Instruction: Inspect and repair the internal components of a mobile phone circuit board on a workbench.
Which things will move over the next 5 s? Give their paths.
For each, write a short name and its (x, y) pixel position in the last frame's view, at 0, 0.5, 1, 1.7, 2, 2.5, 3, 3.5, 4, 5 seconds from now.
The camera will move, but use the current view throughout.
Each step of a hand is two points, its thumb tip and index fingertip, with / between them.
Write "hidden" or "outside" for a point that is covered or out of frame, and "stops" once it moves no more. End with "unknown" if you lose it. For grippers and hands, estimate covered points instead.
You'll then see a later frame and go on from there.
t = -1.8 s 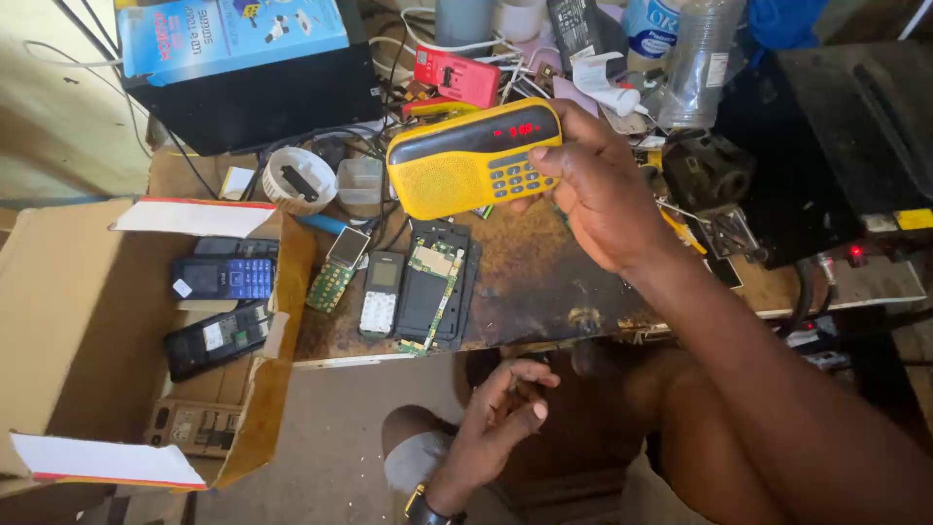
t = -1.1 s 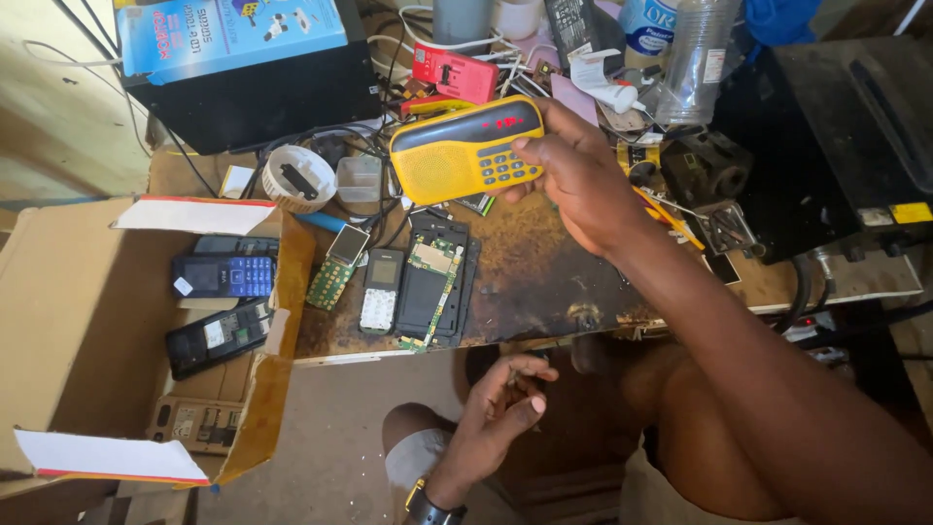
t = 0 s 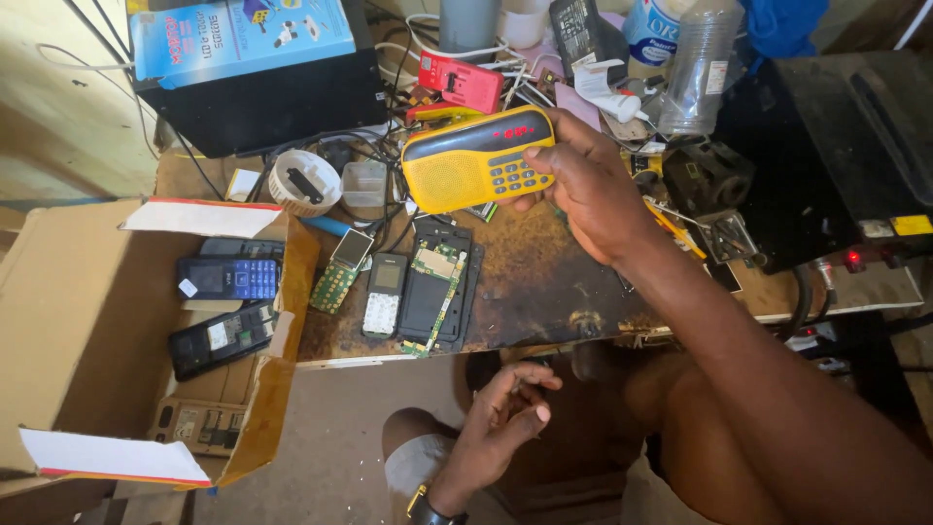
yellow portable radio: (480, 160) (483, 159) (488, 150) (610, 67) (594, 76) (521, 138) (522, 140) (508, 152) (502, 159) (498, 161)
right hand: (531, 154)/(508, 135) (533, 152)/(513, 137) (543, 146)/(519, 127) (675, 70)/(629, 69) (656, 81)/(614, 79) (567, 127)/(546, 123) (564, 132)/(552, 134) (546, 151)/(539, 98) stops

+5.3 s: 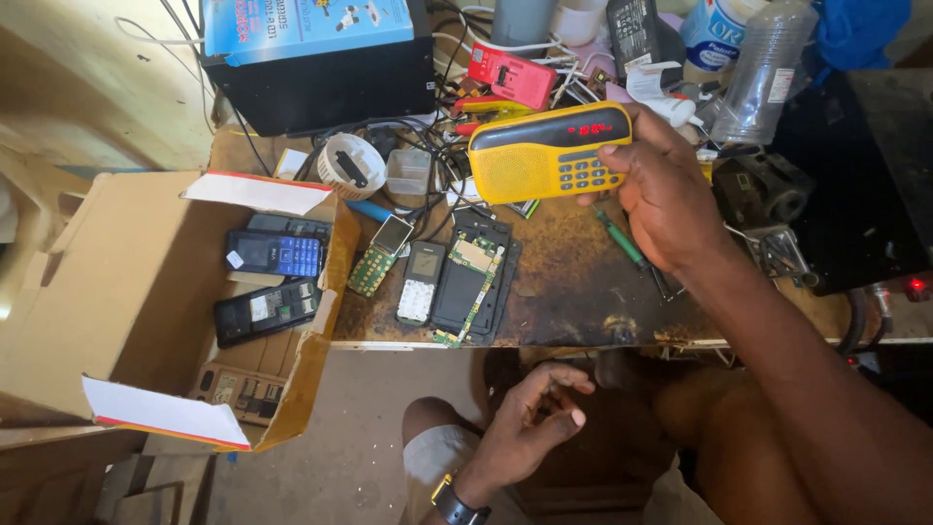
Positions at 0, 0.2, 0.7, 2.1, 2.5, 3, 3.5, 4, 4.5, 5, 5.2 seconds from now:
yellow portable radio: (550, 153) (549, 154) (548, 156) (554, 179) (536, 213) (510, 244) (541, 221) (545, 220) (567, 216) stops
right hand: (606, 149)/(599, 90) (606, 151)/(603, 87) (606, 151)/(590, 98) (589, 174)/(578, 154) (562, 212)/(554, 180) (535, 241)/(516, 209) (563, 220)/(563, 207) (562, 222)/(555, 190) (594, 216)/(587, 190) (598, 216)/(588, 197) (599, 214)/(587, 188)

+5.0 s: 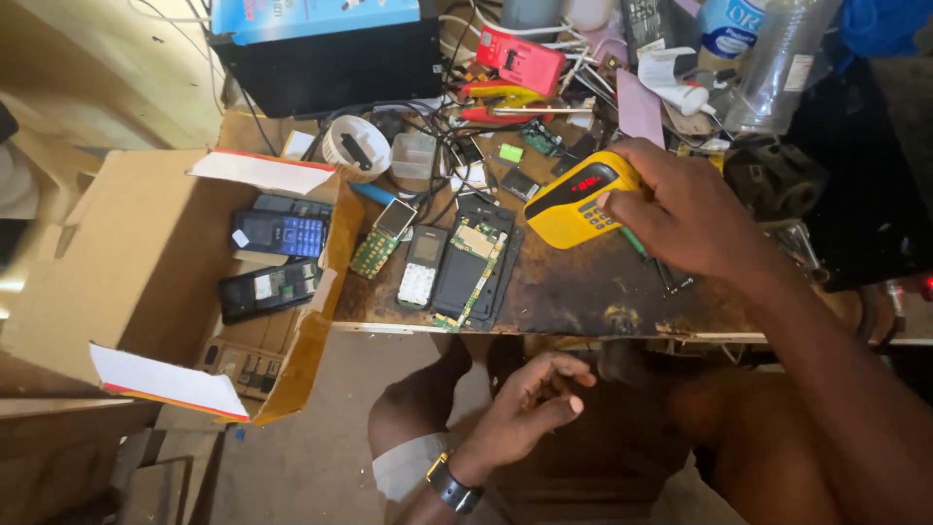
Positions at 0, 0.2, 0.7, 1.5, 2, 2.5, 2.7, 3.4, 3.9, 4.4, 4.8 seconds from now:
yellow portable radio: (582, 200) (580, 198) (580, 199) (575, 186) (579, 185) (583, 174) (584, 176) (547, 201) (508, 249) (489, 273) (489, 278)
left hand: (580, 401)/(585, 373) (580, 398)/(584, 373) (578, 398)/(584, 372) (578, 399)/(582, 372) (580, 398)/(585, 373) (581, 399)/(587, 374) (586, 404)/(588, 376) (582, 395)/(585, 376) (499, 338)/(514, 317) (463, 330)/(490, 296) (466, 330)/(494, 300)
right hand: (611, 200)/(602, 181) (613, 198)/(601, 172) (616, 197)/(606, 164) (624, 178)/(601, 156) (626, 176)/(601, 153) (631, 165)/(611, 151) (631, 170)/(612, 96) (600, 195)/(583, 172) (562, 246)/(538, 207) (534, 274)/(504, 235) (531, 269)/(501, 238)

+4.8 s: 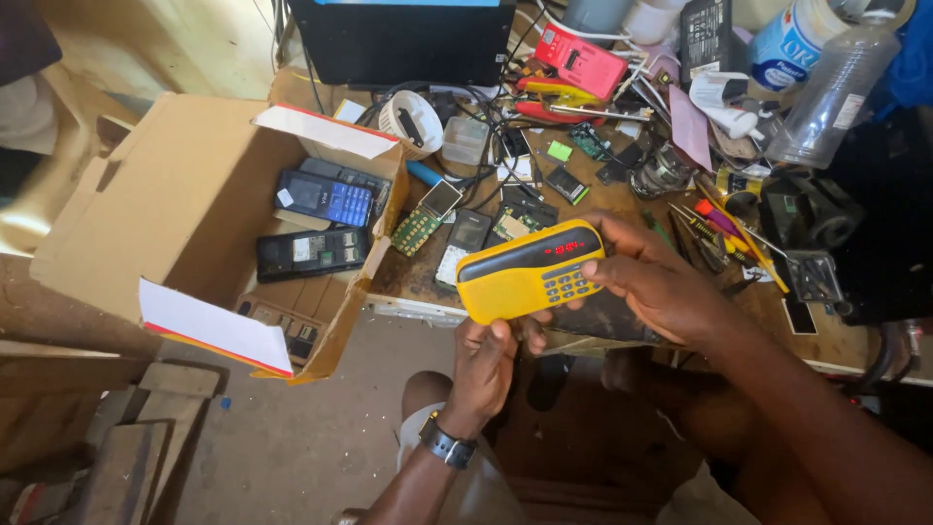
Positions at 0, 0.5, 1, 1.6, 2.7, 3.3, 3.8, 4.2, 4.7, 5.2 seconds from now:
right hand: (580, 268)/(550, 235) (614, 233)/(556, 246) (615, 237)/(555, 245) (609, 236)/(562, 228) (595, 243)/(549, 234) (620, 229)/(548, 239) (619, 234)/(548, 250) (617, 234)/(549, 252) (614, 236)/(552, 258) (614, 237)/(550, 261)

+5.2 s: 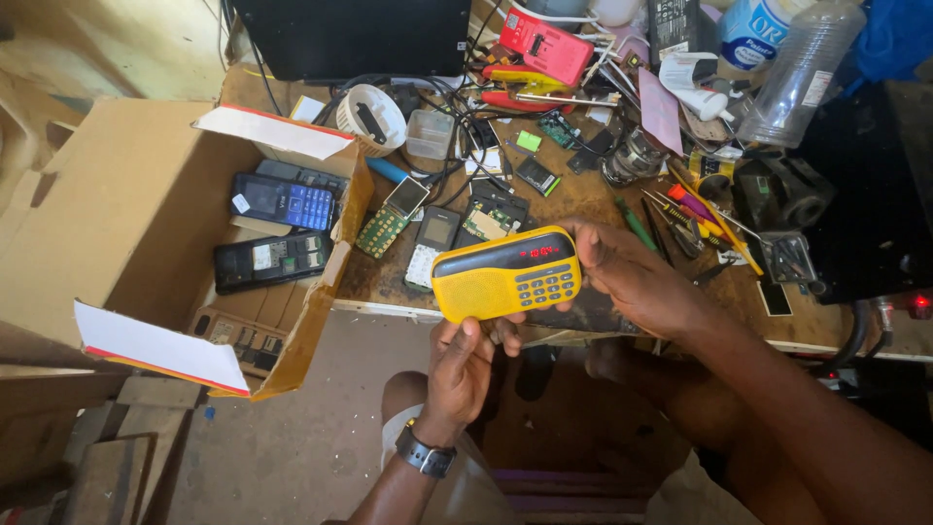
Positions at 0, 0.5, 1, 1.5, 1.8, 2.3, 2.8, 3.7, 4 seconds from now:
yellow portable radio: (506, 274) (493, 275) (458, 272) (402, 212) (343, 173) (234, 127) hidden hidden hidden
left hand: (467, 321)/(494, 289) (449, 309)/(483, 283) (440, 309)/(478, 281) (482, 308)/(500, 280) (500, 308)/(511, 282) (511, 319)/(530, 295) (566, 372)/(576, 338) (576, 370)/(580, 346) (554, 343)/(556, 333)
right hand: (584, 230)/(523, 256) (538, 299)/(517, 252) (505, 296)/(493, 245) (444, 246)/(450, 188) (375, 216)/(388, 159) (274, 203)/(298, 116) (360, 362)/(360, 332) (580, 323)/(583, 299) (621, 263)/(632, 251)

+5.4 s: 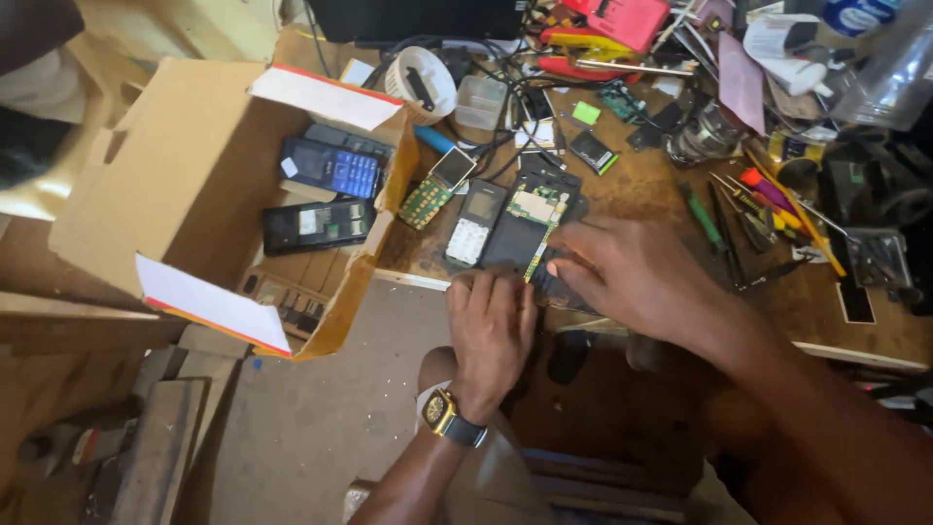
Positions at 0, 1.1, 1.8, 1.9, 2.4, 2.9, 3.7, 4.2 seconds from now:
L-shaped green phone circuit board: (539, 209) (542, 186) (557, 194) (541, 216) (522, 263) (524, 265) (529, 256) (535, 259)
left hand: (528, 287)/(522, 291) (524, 281)/(518, 277) (522, 288)/(513, 272) (470, 273)/(471, 253) (475, 276)/(493, 278) (484, 275)/(498, 284) (498, 286)/(513, 285) (510, 286)/(520, 291)
right hand: (559, 266)/(553, 246) (550, 252)/(547, 249) (570, 239)/(574, 260) (567, 261)/(568, 280) (558, 287)/(554, 301) (557, 274)/(551, 283) (561, 255)/(555, 261) (566, 261)/(560, 277)

